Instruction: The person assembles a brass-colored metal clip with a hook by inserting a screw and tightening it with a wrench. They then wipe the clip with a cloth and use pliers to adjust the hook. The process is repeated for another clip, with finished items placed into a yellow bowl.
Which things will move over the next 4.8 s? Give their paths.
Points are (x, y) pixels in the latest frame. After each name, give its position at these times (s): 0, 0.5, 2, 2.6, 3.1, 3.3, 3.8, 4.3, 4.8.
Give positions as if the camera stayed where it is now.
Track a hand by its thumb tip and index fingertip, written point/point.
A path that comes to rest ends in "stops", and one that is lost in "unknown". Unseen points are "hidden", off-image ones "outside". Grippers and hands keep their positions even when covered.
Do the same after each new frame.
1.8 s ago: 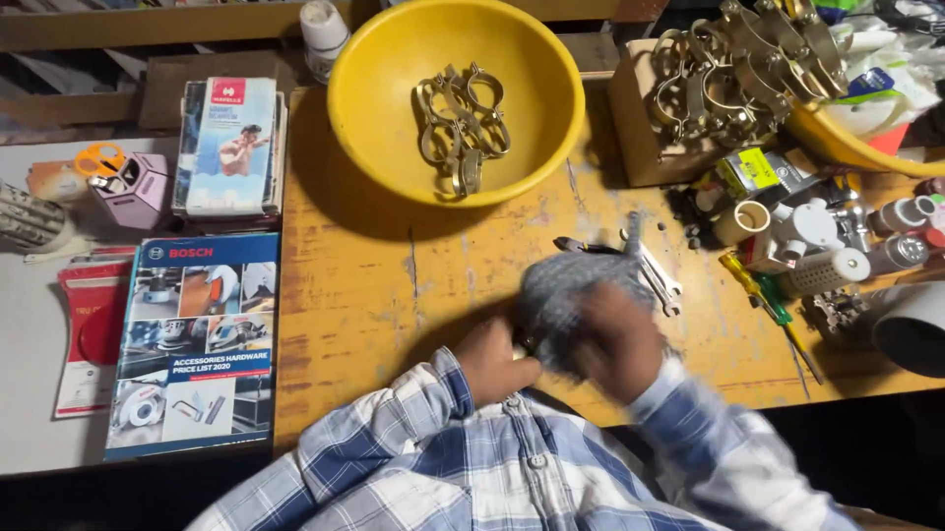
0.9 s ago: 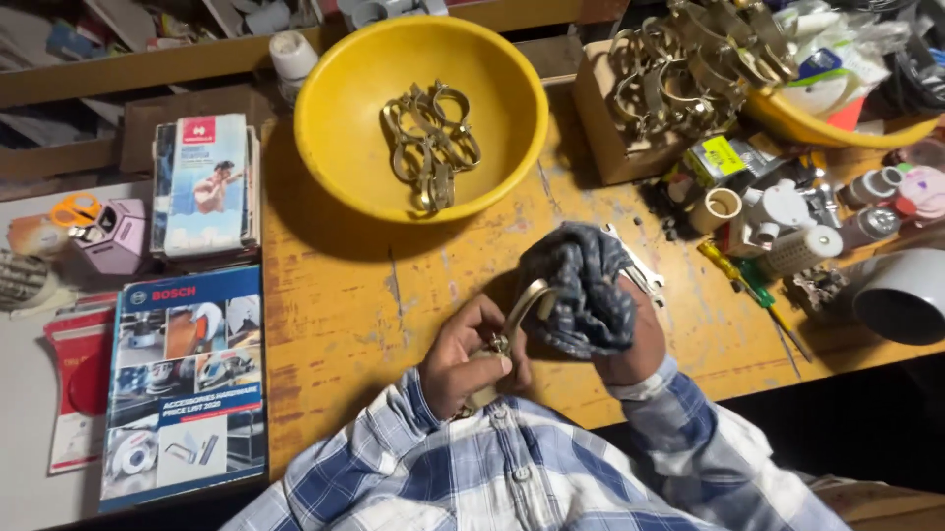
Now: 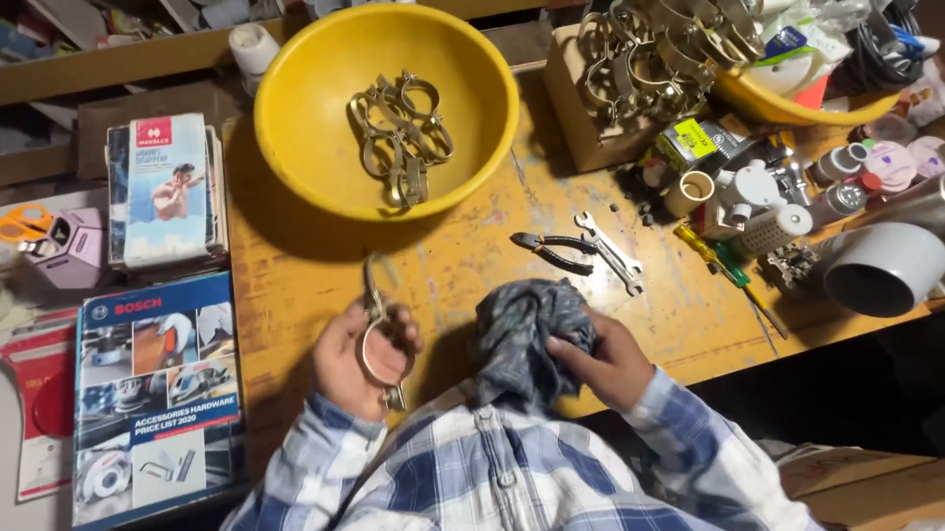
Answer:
brass pipe clip with hook: (381, 333) (352, 351) (415, 314) (419, 315) (426, 324) (429, 324) (430, 325) (433, 332) (446, 350)
dark patterned cloth: (532, 339) (518, 333) (578, 344) stops
black-handled cutting pliers: (555, 251) (555, 251) (546, 269) (492, 344) (492, 328) (494, 331) (488, 323) (488, 325) (507, 342)
left hand: (357, 312)/(377, 294) (335, 340)/(352, 314) (445, 352)/(427, 321) (444, 325)/(437, 312) (408, 320)/(425, 317) (414, 323)/(431, 320) (421, 323)/(435, 307) (423, 329)/(433, 323) (433, 342)/(448, 342)
right hand: (551, 359)/(543, 336) (570, 356)/(550, 326) (559, 297)/(543, 294) (497, 367)/(482, 331) (518, 355)/(494, 295) (515, 356)/(493, 299) (502, 353)/(489, 287) (497, 347)/(488, 289) (531, 357)/(504, 305)

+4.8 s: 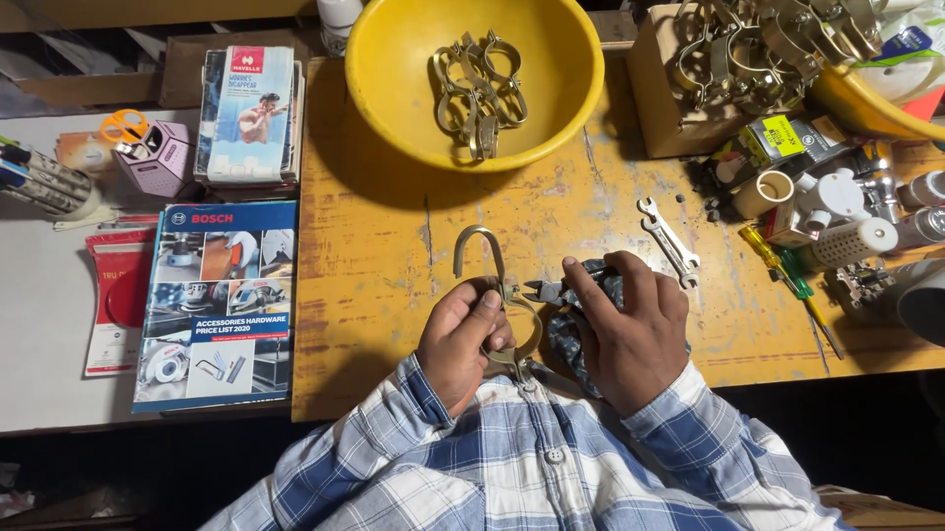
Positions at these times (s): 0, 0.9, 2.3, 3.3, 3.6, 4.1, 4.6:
brass pipe clip with hook: (502, 302) (502, 302) (471, 269) (463, 264) stops
black-handled cutting pliers: (573, 295) (559, 292) (517, 268) (506, 266) (503, 265) (502, 260) (500, 257)
left hand: (490, 292)/(503, 295) (492, 291)/(505, 293) (464, 255)/(472, 258) (459, 253)/(467, 251) stops
right hand: (586, 320)/(570, 262) (580, 307)/(556, 263) (521, 293)/(526, 273) (505, 294)/(513, 277) (501, 294)/(510, 276) (499, 290)/(507, 271) (504, 285)/(510, 264)

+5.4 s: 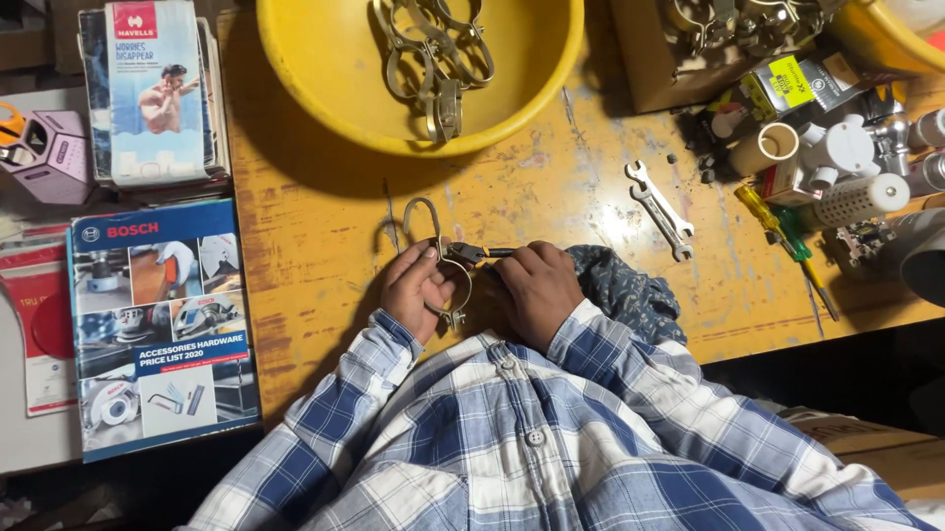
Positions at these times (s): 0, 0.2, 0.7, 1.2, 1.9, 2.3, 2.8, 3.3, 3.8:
brass pipe clip with hook: (443, 263) (444, 262) (443, 262) (442, 264) (452, 278) (454, 277) (489, 276) (525, 263) (657, 233)
black-handled cutting pliers: (486, 258) (487, 258) (486, 257) (483, 263) (497, 274) (507, 268) (519, 249) (561, 236) (695, 219)
left hand: (432, 251)/(447, 241) (430, 251)/(447, 240) (429, 252)/(446, 240) (430, 254)/(443, 241) (439, 267)/(462, 255) (443, 264)/(458, 250) (480, 265)/(491, 250) (489, 252)/(497, 225) (565, 171)/(576, 163)
right hand: (500, 293)/(497, 267) (500, 293)/(497, 268) (493, 290)/(497, 269) (491, 288)/(499, 279) (507, 305)/(509, 285) (507, 297)/(518, 278) (506, 287)/(525, 276) (540, 272)/(555, 261) (659, 252)/(677, 243)

